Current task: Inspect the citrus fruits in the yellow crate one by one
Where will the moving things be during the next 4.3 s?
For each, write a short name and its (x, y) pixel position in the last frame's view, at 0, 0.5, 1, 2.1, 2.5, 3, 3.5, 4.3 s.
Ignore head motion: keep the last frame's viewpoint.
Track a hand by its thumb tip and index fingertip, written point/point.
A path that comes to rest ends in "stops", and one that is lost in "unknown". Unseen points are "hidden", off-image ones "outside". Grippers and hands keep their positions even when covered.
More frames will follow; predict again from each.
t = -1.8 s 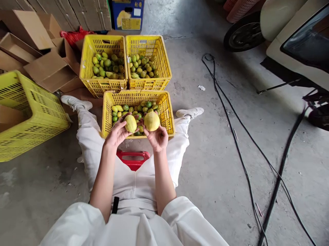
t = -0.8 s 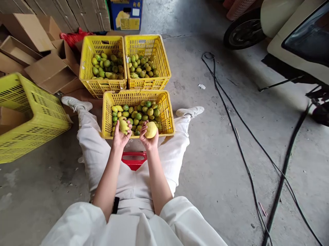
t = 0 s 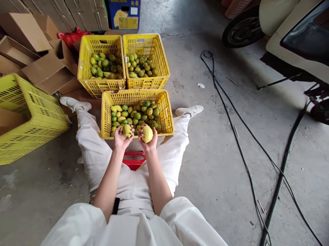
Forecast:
large yellow lemon: (147, 134) (153, 131) (153, 125) (132, 109) (125, 103) hidden hidden (106, 66)
small yellow-green lemon: (127, 130) (124, 126) (122, 123) (121, 131) (116, 138) (119, 140) (139, 61) hidden
left hand: (123, 125)/(128, 123) (120, 123)/(124, 116) (118, 121)/(121, 115) (121, 125)/(121, 123) (115, 132)/(116, 131) (116, 135)/(118, 134) (131, 58)/(134, 65) (126, 134)/(125, 133)
right hand: (153, 126)/(147, 124) (159, 123)/(150, 116) (158, 122)/(152, 116) unknown

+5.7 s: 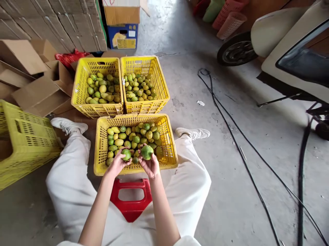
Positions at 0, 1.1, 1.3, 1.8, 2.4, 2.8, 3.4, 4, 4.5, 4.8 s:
small bright green citrus: (126, 155) (120, 167) (122, 168) (123, 169) (125, 171) (120, 174) (116, 176) (118, 172) (117, 163) (112, 174)
large green and pale yellow citrus: (147, 152) (151, 166) (151, 164) (151, 167) (144, 167) (146, 171) (148, 174) (149, 178) (146, 172) (147, 180)
left hand: (126, 155)/(127, 149) (118, 164)/(121, 158) (119, 165)/(123, 159) (120, 168)/(125, 160) (123, 171)/(126, 160) (124, 174)/(123, 165) (117, 171)/(119, 167) (122, 173)/(121, 163) (113, 163)/(116, 157) (113, 162)/(114, 165)
right hand: (150, 152)/(146, 145) (154, 162)/(151, 159) (157, 166)/(154, 157) (158, 167)/(154, 158) (152, 166)/(147, 158) (150, 168)/(148, 161) (150, 176)/(151, 163) (150, 179)/(151, 167) (153, 173)/(148, 163) (153, 169)/(148, 170)

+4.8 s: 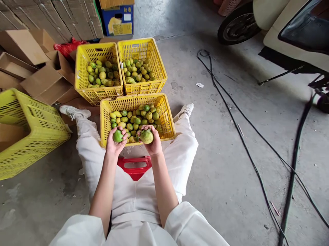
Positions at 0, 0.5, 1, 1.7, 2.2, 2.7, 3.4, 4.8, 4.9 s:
small bright green citrus: (118, 136) (124, 132) (129, 131) (126, 131) (124, 132) (124, 136) stops
large green and pale yellow citrus: (147, 137) (148, 132) (148, 127) (147, 131) (147, 132) (150, 133) (151, 133) (159, 130) (156, 129)
left hand: (118, 127)/(119, 129) (123, 127)/(125, 125) (128, 130)/(130, 125) (123, 127)/(126, 122) (119, 126)/(124, 126) (125, 128)/(123, 129) (129, 131)/(128, 131) (126, 131)/(127, 131) (124, 128)/(127, 129)
right hand: (152, 127)/(147, 129) (152, 129)/(148, 124) (149, 130)/(150, 119) (152, 129)/(147, 121) (155, 126)/(149, 125) (154, 126)/(149, 124) (157, 126)/(149, 124) (167, 127)/(160, 118) (165, 129)/(160, 118)

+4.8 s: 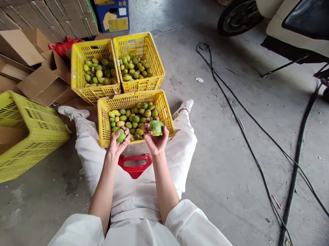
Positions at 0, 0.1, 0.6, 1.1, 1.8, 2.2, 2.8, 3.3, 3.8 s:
small bright green citrus: (120, 135) (121, 135) (123, 136) (127, 135) (124, 131) (124, 135) (122, 134) (121, 131) (116, 150)
large green and pale yellow citrus: (156, 128) (152, 126) (153, 131) (150, 124) (153, 130) (155, 130) (150, 128) (146, 125) (129, 128)
left hand: (122, 130)/(123, 130) (120, 127)/(123, 128) (122, 135)/(122, 129) (121, 128)/(125, 126) (117, 125)/(125, 124) (127, 133)/(126, 129) (124, 129)/(123, 127) (118, 128)/(120, 125) (118, 143)/(117, 144)
right hand: (163, 125)/(156, 116) (161, 127)/(156, 116) (160, 126)/(154, 121) (159, 122)/(155, 116) (161, 121)/(154, 120) (161, 122)/(154, 120) (154, 124)/(152, 120) (153, 124)/(148, 116) (129, 111)/(127, 114)

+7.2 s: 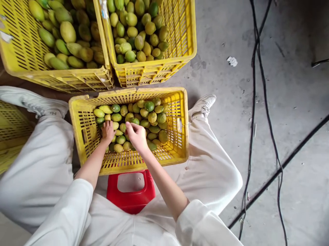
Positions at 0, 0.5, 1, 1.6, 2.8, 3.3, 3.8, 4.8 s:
plump yellow lemon: hidden hidden (110, 143) (110, 179) (107, 202) (113, 209) (98, 201) (92, 198)
small dark green citrus: hidden hidden (104, 130) (150, 184) (148, 196) (145, 212) (151, 224) (159, 230)
right hand: (125, 121)/(126, 134) (101, 122)/(97, 120) (107, 124)/(103, 125) (159, 183)/(154, 172) (159, 191)/(153, 191) (151, 205)/(145, 203) (159, 216)/(152, 217) (176, 232)/(166, 220)

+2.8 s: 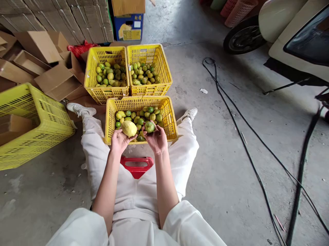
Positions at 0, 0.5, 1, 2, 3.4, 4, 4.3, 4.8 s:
plump yellow lemon: (129, 128) (132, 133) (124, 130) (122, 127) (124, 132) (128, 133) (125, 134) (123, 130)
small dark green citrus: (150, 127) (148, 131) (151, 131) (154, 127) (154, 127) (144, 131) (149, 133) (147, 129)
left hand: (122, 128)/(127, 122) (127, 126)/(133, 124) (118, 126)/(126, 121) (115, 127)/(119, 120) (117, 126)/(126, 122) (122, 131)/(127, 127) (122, 127)/(128, 124) (116, 128)/(122, 123)
right hand: (155, 125)/(152, 120) (151, 123)/(148, 124) (154, 124)/(151, 123) (160, 123)/(156, 119) (158, 126)/(156, 120) (147, 133)/(146, 125) (152, 130)/(148, 126) (151, 130)/(150, 123)

